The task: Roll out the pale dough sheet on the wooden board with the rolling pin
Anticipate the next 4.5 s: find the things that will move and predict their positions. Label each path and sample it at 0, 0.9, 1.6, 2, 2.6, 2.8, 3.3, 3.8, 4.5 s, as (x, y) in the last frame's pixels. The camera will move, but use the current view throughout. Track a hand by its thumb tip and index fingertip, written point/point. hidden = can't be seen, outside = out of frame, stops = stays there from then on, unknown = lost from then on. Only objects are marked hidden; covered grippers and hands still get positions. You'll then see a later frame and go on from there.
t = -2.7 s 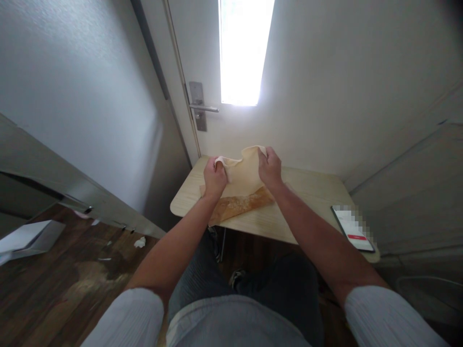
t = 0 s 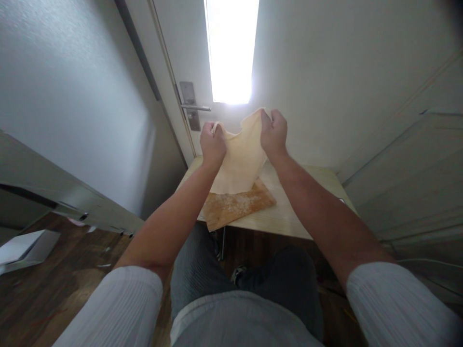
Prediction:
pale dough sheet: (242, 160) (248, 154) (253, 149) (253, 147) (255, 145) (256, 143) (258, 139) (261, 133) (265, 125)
left hand: (219, 122)/(220, 130) (225, 111)/(225, 122) (232, 103)/(231, 112) (235, 99)/(233, 108) (243, 86)/(236, 101) (243, 82)/(237, 99) (246, 76)/(242, 93) (246, 68)/(242, 85) (244, 58)/(245, 69)
right hand: (265, 109)/(264, 124) (277, 89)/(280, 112) (284, 86)/(289, 102) (286, 80)/(291, 98) (292, 68)/(295, 92) (294, 68)/(298, 89) (301, 64)/(305, 84) (309, 53)/(309, 74) (307, 44)/(307, 72)

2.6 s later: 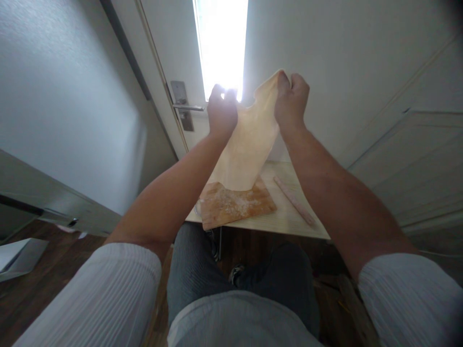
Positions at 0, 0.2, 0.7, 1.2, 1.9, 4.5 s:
pale dough sheet: (250, 143) (250, 141) (252, 137) (255, 131) (258, 122) (313, 204)
left hand: (235, 84)/(229, 99) (235, 81)/(230, 97) (238, 74)/(234, 91) (238, 67)/(235, 83) (236, 57)/(237, 68) (297, 117)/(292, 124)
right hand: (282, 67)/(286, 90) (284, 66)/(289, 88) (291, 63)/(295, 82) (298, 52)/(299, 72) (296, 43)/(296, 70) outside/(452, 94)

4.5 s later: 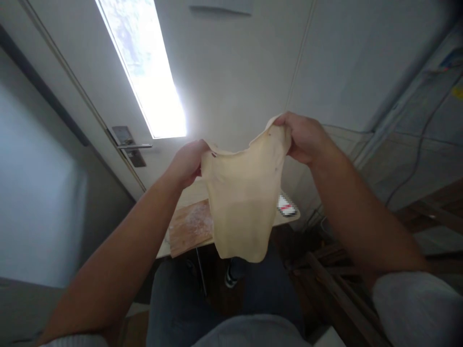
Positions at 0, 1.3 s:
pale dough sheet: (243, 198) (240, 208)
left hand: (215, 146)/(214, 151) (224, 179)/(223, 180)

